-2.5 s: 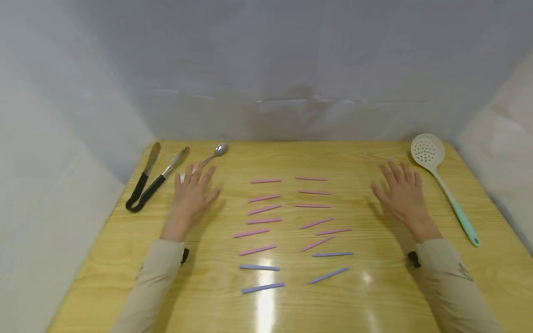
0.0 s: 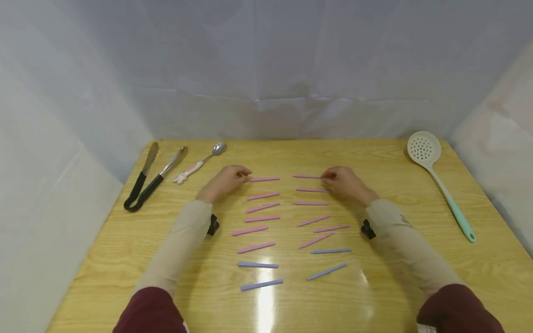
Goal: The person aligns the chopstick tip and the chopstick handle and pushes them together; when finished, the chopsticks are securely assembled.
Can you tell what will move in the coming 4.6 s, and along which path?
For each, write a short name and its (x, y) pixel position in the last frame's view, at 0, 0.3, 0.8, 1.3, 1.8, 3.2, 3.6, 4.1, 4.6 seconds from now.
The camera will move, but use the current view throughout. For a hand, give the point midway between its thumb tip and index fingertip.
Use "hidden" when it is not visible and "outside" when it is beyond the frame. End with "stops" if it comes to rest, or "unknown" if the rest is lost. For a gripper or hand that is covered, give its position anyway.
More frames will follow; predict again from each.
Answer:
pink chopstick handle: (265, 179) (265, 179) (265, 179) (268, 179) (271, 174) (270, 175) (271, 174) stops
pink chopstick tip: (309, 177) (309, 177) (308, 176) (307, 176) (300, 174) (298, 175) (298, 174) stops
left hand: (245, 175) (251, 177) (254, 179) (257, 178) (260, 175) (261, 174) stops
right hand: (313, 180) (307, 177) (303, 176) (302, 176) (297, 175) stops

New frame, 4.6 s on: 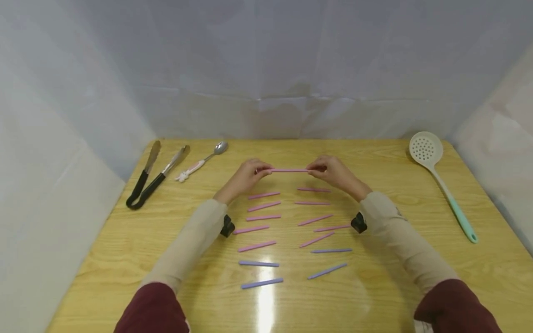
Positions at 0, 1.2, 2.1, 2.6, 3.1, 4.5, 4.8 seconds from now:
left hand: (266, 171) (258, 171) (258, 172) (257, 170) (257, 172) (257, 195) (257, 194)
right hand: (300, 172) (294, 170) (295, 173) (295, 172) (298, 171) (305, 189) (304, 190)

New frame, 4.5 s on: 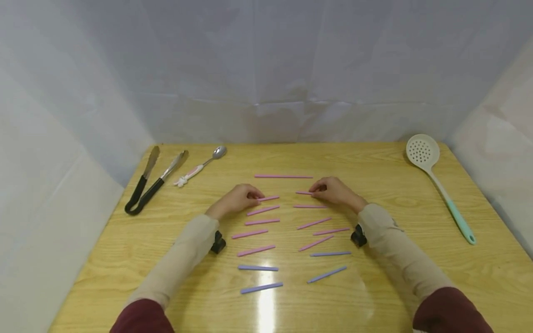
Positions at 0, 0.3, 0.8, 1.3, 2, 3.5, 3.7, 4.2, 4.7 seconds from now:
pink chopstick handle: (265, 199) (265, 199) (269, 195) (272, 194) (271, 193) stops
pink chopstick tip: (311, 193) (311, 193) (301, 193) (299, 193) stops
left hand: (255, 199) (256, 198) (261, 195) (261, 194) (260, 193) (264, 189) stops
right hand: (303, 192) (303, 193) (294, 193) (293, 192) (293, 191) (290, 189) stops

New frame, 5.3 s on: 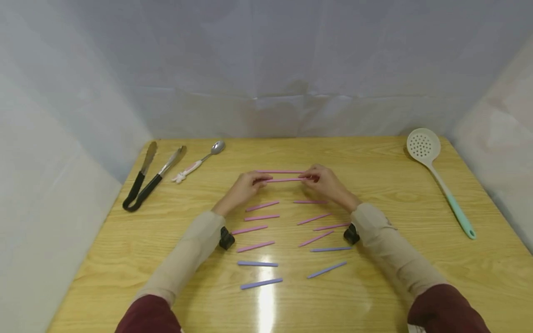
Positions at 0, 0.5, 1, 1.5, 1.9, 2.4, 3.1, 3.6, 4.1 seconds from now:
left hand: (263, 180) (259, 177) (258, 179) (257, 179) (258, 179) (258, 179) (257, 178) (256, 179) (252, 194)
right hand: (293, 180) (295, 177) (293, 178) (293, 178) (294, 178) (293, 178) (298, 172) (298, 176) (302, 190)

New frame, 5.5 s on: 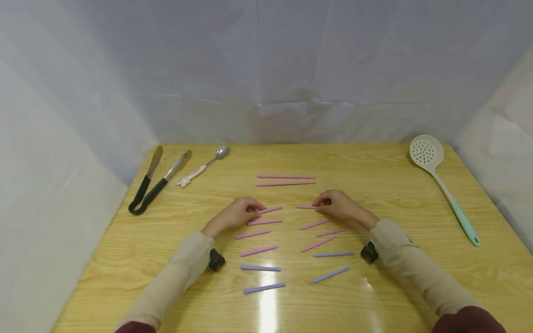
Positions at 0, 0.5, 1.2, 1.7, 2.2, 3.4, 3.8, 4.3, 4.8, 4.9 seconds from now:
pink chopstick handle: (266, 211) (268, 206) (273, 202) (273, 203) (274, 203) (275, 201) (274, 198) (271, 197) (268, 192) (268, 193)
pink chopstick tip: (312, 207) (311, 203) (304, 201) (304, 200) (304, 202) (304, 199) (303, 199) (301, 197) (299, 191) (299, 191)
left hand: (256, 210) (259, 207) (261, 203) (262, 203) (264, 203) (266, 201) (263, 198) (261, 196) stops
right hand: (307, 206) (305, 203) (301, 201) (299, 200) (296, 201) (295, 200) (293, 199) (298, 197) (297, 191) (296, 191)

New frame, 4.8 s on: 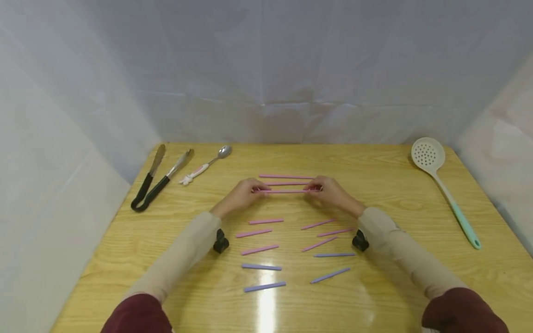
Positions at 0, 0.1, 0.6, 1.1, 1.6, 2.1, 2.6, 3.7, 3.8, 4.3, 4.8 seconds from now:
pink chopstick handle: (266, 221) (266, 221) (266, 221) (266, 221) (266, 221) (266, 221) (268, 221) (274, 214) stops
pink chopstick tip: (318, 224) (318, 224) (318, 224) (318, 224) (318, 224) (318, 224) (315, 224) (306, 213) stops
left hand: (262, 191) (262, 191) (263, 193) (262, 194) (260, 194) (257, 217) (257, 220) (263, 214) stops
right hand: (298, 191) (297, 191) (296, 193) (296, 194) (299, 194) (309, 218) (308, 221) (302, 213) stops

